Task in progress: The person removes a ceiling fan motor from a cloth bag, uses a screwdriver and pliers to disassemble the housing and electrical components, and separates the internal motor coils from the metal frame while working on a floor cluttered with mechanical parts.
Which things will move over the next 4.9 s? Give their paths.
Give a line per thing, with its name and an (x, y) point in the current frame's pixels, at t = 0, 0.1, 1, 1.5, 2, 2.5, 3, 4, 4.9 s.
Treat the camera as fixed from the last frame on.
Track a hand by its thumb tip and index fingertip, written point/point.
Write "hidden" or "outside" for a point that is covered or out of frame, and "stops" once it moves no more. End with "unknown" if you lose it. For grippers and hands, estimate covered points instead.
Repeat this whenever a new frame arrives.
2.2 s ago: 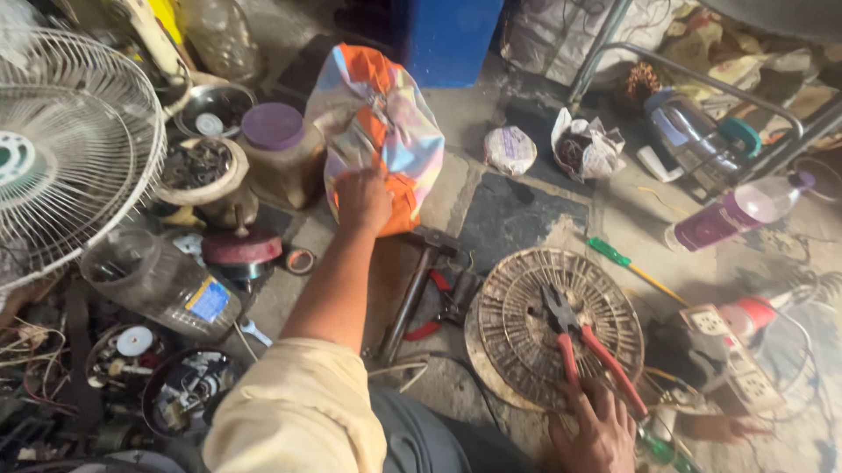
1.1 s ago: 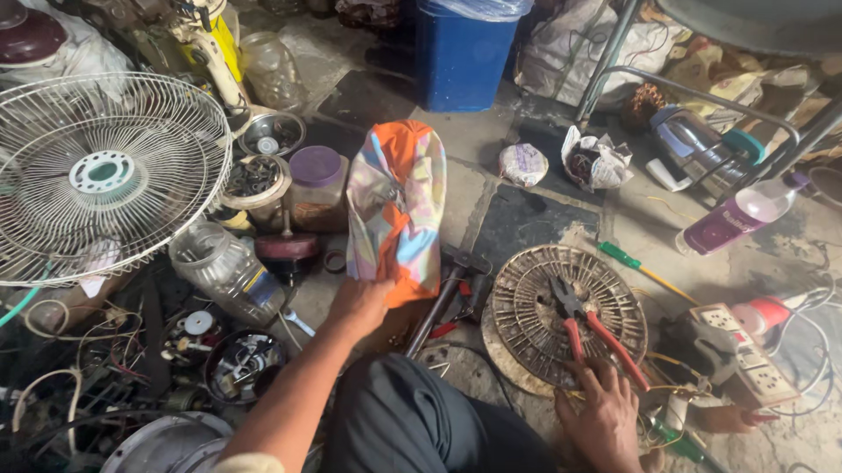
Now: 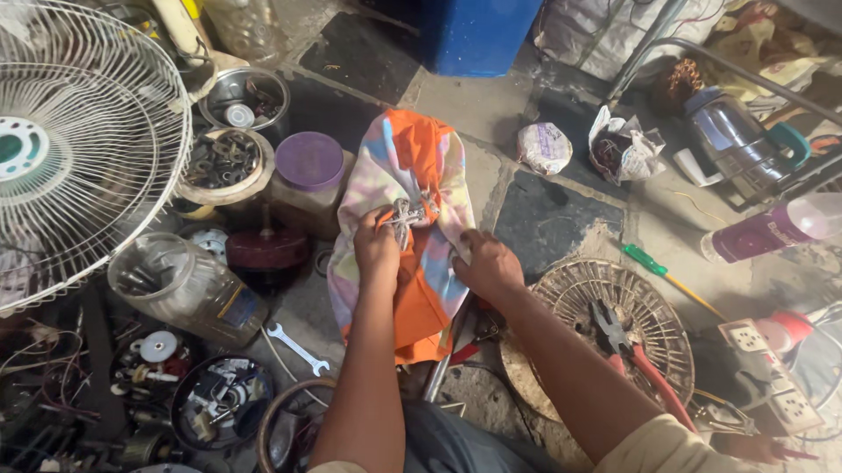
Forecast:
orange and multicolored cloth bag: (405, 236) (407, 236) (415, 238) (423, 237) (418, 239) (417, 237) (412, 235) (416, 236) (409, 234)
left hand: (388, 227)/(390, 209) (392, 226)/(398, 208) (455, 215)/(436, 202) (456, 215)/(442, 217) (436, 199)/(433, 195) (437, 192)/(438, 188) (424, 198)/(420, 197) (451, 189)/(443, 193) (399, 179)/(410, 187)
right hand: (455, 265)/(463, 244) (454, 242)/(460, 212) (481, 238)/(479, 225) (484, 241)/(477, 229) (498, 216)/(492, 208) (451, 227)/(459, 205) (446, 233)/(443, 211) (461, 203)/(466, 189) (463, 210)/(471, 206)

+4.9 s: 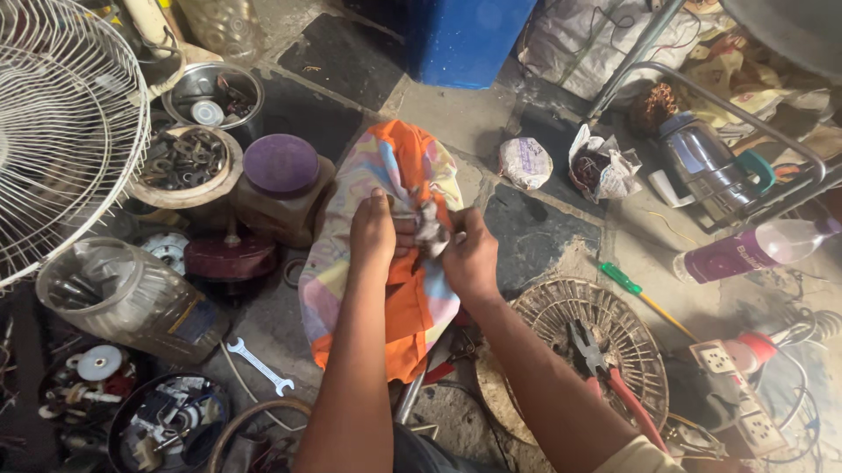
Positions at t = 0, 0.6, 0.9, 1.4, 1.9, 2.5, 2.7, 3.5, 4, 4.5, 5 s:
orange and multicolored cloth bag: (385, 250) (389, 250) (388, 250) (392, 251) (387, 250) (380, 251) (380, 250) (378, 256) (380, 253) (387, 251) (409, 239)
left hand: (377, 190)/(389, 199) (418, 218)/(419, 209) (423, 235)/(427, 216) (423, 232)/(424, 215) (378, 220)/(364, 214) (401, 213)/(357, 195) (401, 219)/(367, 192) (385, 230)/(340, 175) (361, 218)/(319, 174) (385, 228)/(383, 212) (291, 209)/(302, 211)
right hand: (445, 227)/(453, 223) (447, 218)/(443, 219) (437, 248)/(435, 244) (445, 242)/(437, 236) (437, 269)/(431, 251) (413, 227)/(413, 192) (405, 235)/(405, 196) (414, 230)/(395, 206) (395, 226)/(396, 211) (421, 251)/(426, 192) (560, 189)/(564, 187)

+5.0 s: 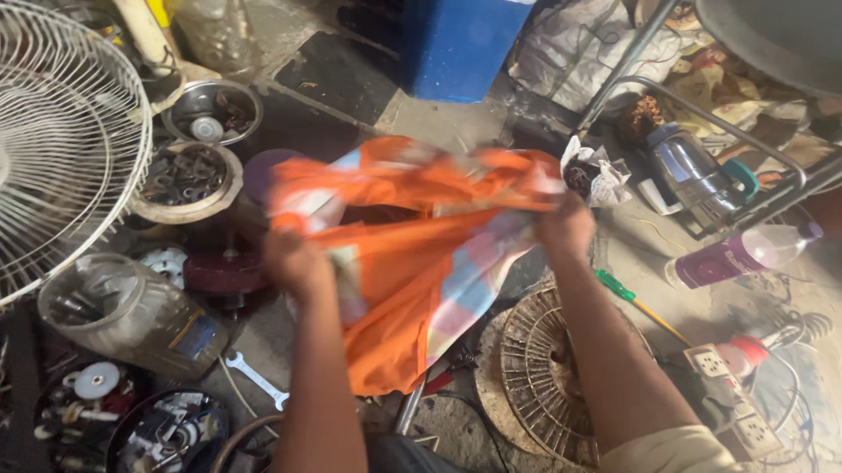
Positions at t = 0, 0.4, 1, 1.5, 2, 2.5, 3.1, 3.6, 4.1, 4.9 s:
orange and multicolored cloth bag: (405, 250) (398, 246) (401, 268) (385, 272) (368, 275) (377, 272) (371, 268) (374, 274) (359, 271) (359, 271)
round maroon ceiling fan motor: hidden hidden hidden (377, 396) (377, 396) (377, 396) (351, 342) (339, 383) (336, 449) (326, 436)
left hand: (288, 222)/(299, 223) (419, 229)/(422, 224) (422, 371)/(420, 362) (368, 367)/(362, 331) (344, 411)/(325, 416) (353, 381)/(347, 338) (328, 375)/(317, 337) (313, 374)/(313, 339) (378, 351)/(351, 326) (300, 382)/(295, 374)
right hand: (553, 198)/(556, 196) (526, 229)/(540, 199) (398, 406)/(400, 392) (408, 378)/(399, 352) (374, 419)/(372, 412) (438, 321)/(427, 316) (380, 301)/(390, 279) (380, 338)/(393, 298) (393, 362)/(407, 317) (365, 425)/(371, 363)

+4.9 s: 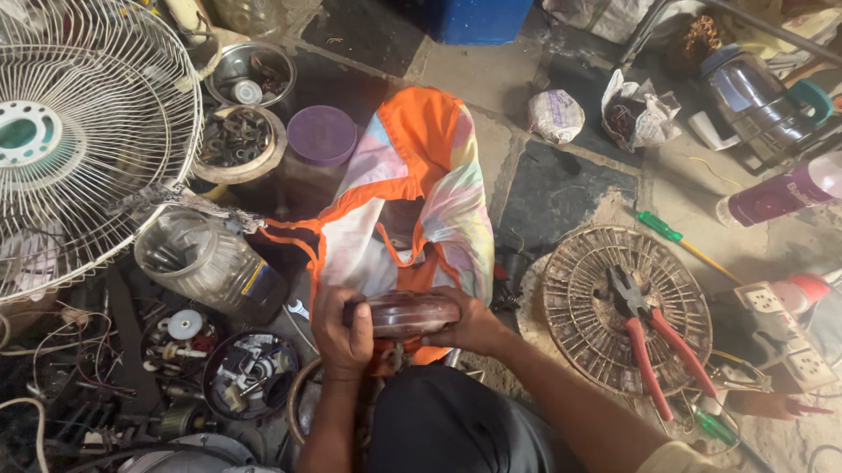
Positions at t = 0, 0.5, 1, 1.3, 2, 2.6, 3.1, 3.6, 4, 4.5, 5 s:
round maroon ceiling fan motor: (401, 317) (442, 284) (642, 307) (707, 332) (741, 341) (799, 316) outside (788, 240) (746, 215) (826, 263) outside
green-handled screwdriver with yellow shaft: (687, 244) (687, 244) (687, 244) (687, 244) (687, 244) (687, 244) (687, 244) (687, 244) (694, 221) outside outside
red-handled pliers: (645, 321) (645, 321) (645, 321) (645, 321) (634, 300) (675, 298) (708, 304) stops
left hand: (365, 303)/(359, 299) (385, 239)/(367, 234) (469, 226)/(472, 246) (514, 248)/(514, 271) (543, 250)/(531, 259) (637, 226)/(616, 224) (593, 265)/(579, 241) (570, 245)/(576, 221) (559, 232)/(566, 219) (577, 241)/(557, 219) (610, 269)/(575, 237)
right hand: (422, 344)/(423, 294) (431, 293)/(447, 265) (603, 259)/(580, 254) (658, 297)/(634, 286) (690, 362)/(720, 315) (706, 348)/(739, 317) (726, 333)/(755, 303) (699, 227)/(694, 202) (680, 212)/(677, 200) outside outside

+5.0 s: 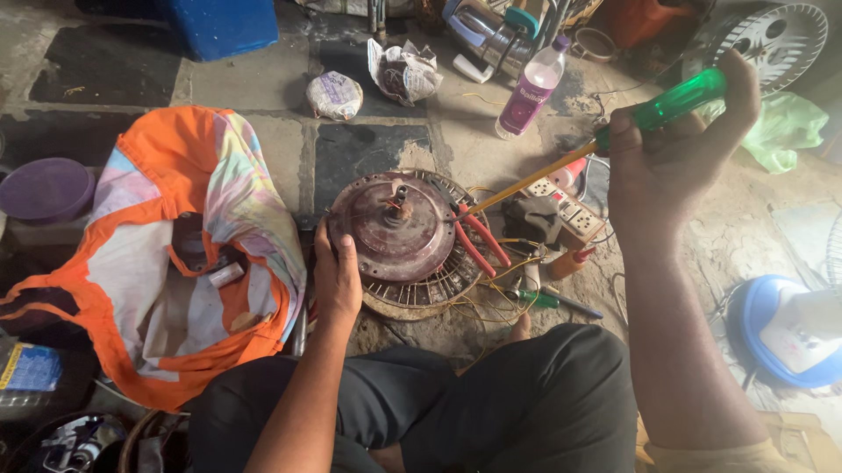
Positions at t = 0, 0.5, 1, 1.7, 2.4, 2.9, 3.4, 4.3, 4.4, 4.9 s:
green-handled screwdriver with yellow shaft: (599, 142) (583, 140) (539, 100) (534, 136) (550, 183) (565, 205) (570, 219) (561, 207) (563, 205) (577, 215)
left hand: (346, 235)/(323, 216) (345, 234)/(323, 216) (342, 232)/(321, 214) (337, 205)/(327, 200) (352, 196)/(352, 182) stops
right hand: (626, 138)/(729, 83) (602, 133)/(695, 69) (569, 34)/outside (646, 16)/(595, 59) (658, 93)/(616, 143) (703, 129)/(643, 179) (666, 171)/(650, 210) (699, 110)/(636, 163) (706, 117)/(646, 169) (696, 157)/(665, 189)

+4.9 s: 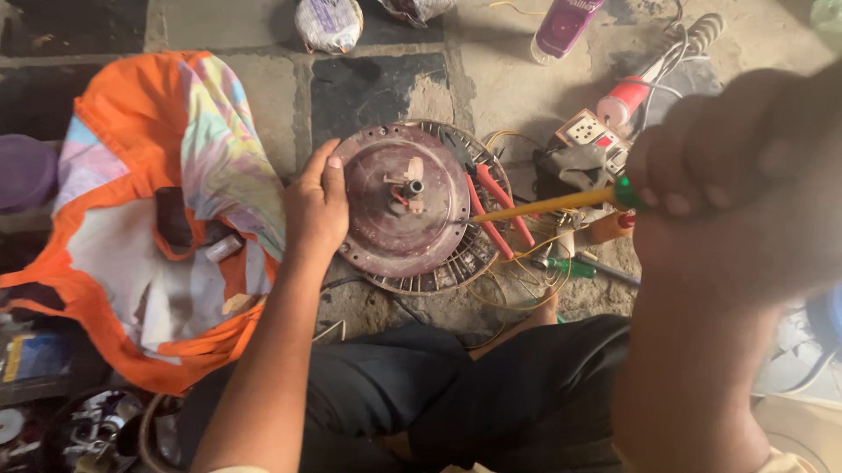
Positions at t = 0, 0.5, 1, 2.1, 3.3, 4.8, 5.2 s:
green-handled screwdriver with yellow shaft: (613, 194) (576, 207) (607, 218) (635, 181) (608, 187) (608, 153) (610, 150)
left hand: (335, 157)/(336, 140) (336, 138)/(340, 123) (474, 247)/(468, 203) (475, 218)/(481, 201) (476, 216)/(477, 207) (469, 212)/(473, 199) (471, 211)/(473, 200)
right hand: (810, 123)/(750, 170) (762, 87)/(689, 140) (802, 72)/(746, 63) (812, 105)/(731, 126) outside/(747, 86) outside/(725, 109) outside/(740, 72)

